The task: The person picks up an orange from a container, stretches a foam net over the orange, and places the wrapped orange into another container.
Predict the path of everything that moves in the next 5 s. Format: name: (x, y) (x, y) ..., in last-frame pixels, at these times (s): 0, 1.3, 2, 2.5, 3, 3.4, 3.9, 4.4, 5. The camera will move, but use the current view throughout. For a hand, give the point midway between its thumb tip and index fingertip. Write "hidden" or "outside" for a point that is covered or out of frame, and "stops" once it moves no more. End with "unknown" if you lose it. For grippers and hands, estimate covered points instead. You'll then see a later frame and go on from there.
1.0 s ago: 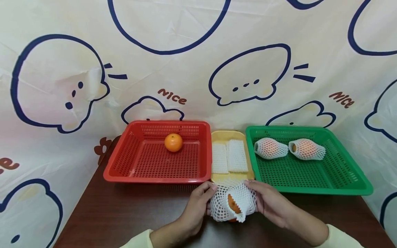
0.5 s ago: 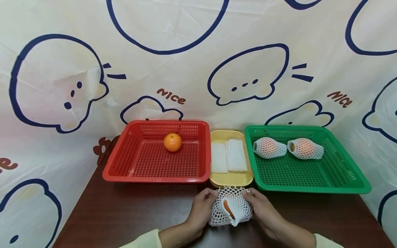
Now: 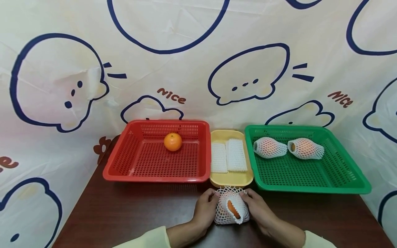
orange: (232, 208) (231, 206) (230, 203) (226, 197) (231, 192) (234, 188) (233, 186) (242, 181) (279, 159)
white foam net: (232, 206) (231, 206) (230, 205) (226, 201) (230, 197) (234, 192) (233, 190) (242, 184) (278, 159)
left hand: (216, 195) (217, 195) (220, 193) (220, 187) (217, 187) (216, 177) (225, 181) (229, 177) (271, 183)
right hand: (236, 195) (232, 189) (231, 193) (233, 197) (226, 190) (229, 185) (229, 184) (240, 177) (274, 160)

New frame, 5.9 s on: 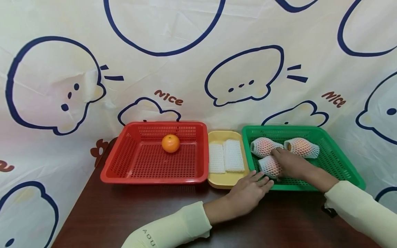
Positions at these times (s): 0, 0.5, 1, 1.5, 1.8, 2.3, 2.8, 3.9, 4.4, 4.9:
orange: (171, 143) (171, 143) (171, 143) (171, 143) (171, 143) (171, 143) (170, 143) (162, 147) (164, 142) (180, 140)
right hand: (268, 168) (265, 169) (266, 167) (263, 160) (233, 144) (172, 131) (164, 141) (155, 147) (156, 143) (174, 139)

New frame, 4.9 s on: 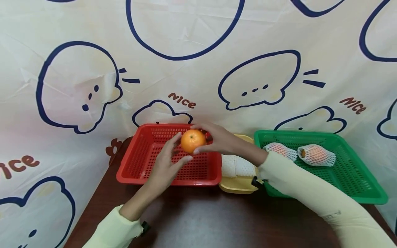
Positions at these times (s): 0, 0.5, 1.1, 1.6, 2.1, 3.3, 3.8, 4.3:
orange: (194, 142) (223, 158) (241, 194) (236, 217) (236, 221) stops
left hand: (183, 145) (217, 157) (237, 192) (233, 215) (232, 217) (233, 218) stops
right hand: (187, 141) (218, 155) (238, 191) (232, 215) (233, 219) (234, 158) (236, 153) unknown

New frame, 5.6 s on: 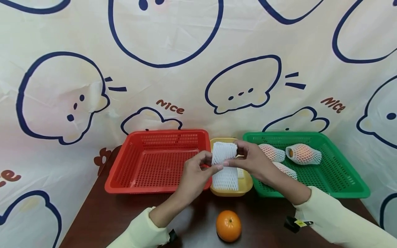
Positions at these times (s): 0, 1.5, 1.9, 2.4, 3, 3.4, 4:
white foam net: (225, 166) (218, 167) (219, 164) (223, 162) (222, 172) (228, 185) (229, 210)
left hand: (216, 162) (212, 158) (209, 160) (214, 169) (202, 156) (209, 174) (210, 202)
right hand: (220, 155) (216, 163) (216, 156) (226, 147) (228, 166) (237, 165) (236, 196)

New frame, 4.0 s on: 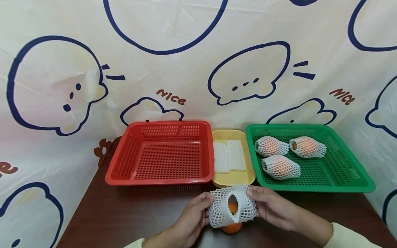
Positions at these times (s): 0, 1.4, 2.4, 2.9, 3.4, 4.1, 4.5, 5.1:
orange: (231, 218) (230, 214) (228, 205) (229, 201) (225, 196) (232, 188) (229, 188) (241, 183)
white foam net: (232, 205) (230, 213) (228, 206) (230, 203) (225, 201) (232, 192) (229, 191) (241, 187)
left hand: (212, 196) (211, 202) (212, 192) (219, 191) (217, 183) (213, 187) (218, 183) (229, 180)
right hand: (238, 191) (232, 200) (231, 190) (232, 191) (229, 190) (228, 183) (227, 183) (238, 180)

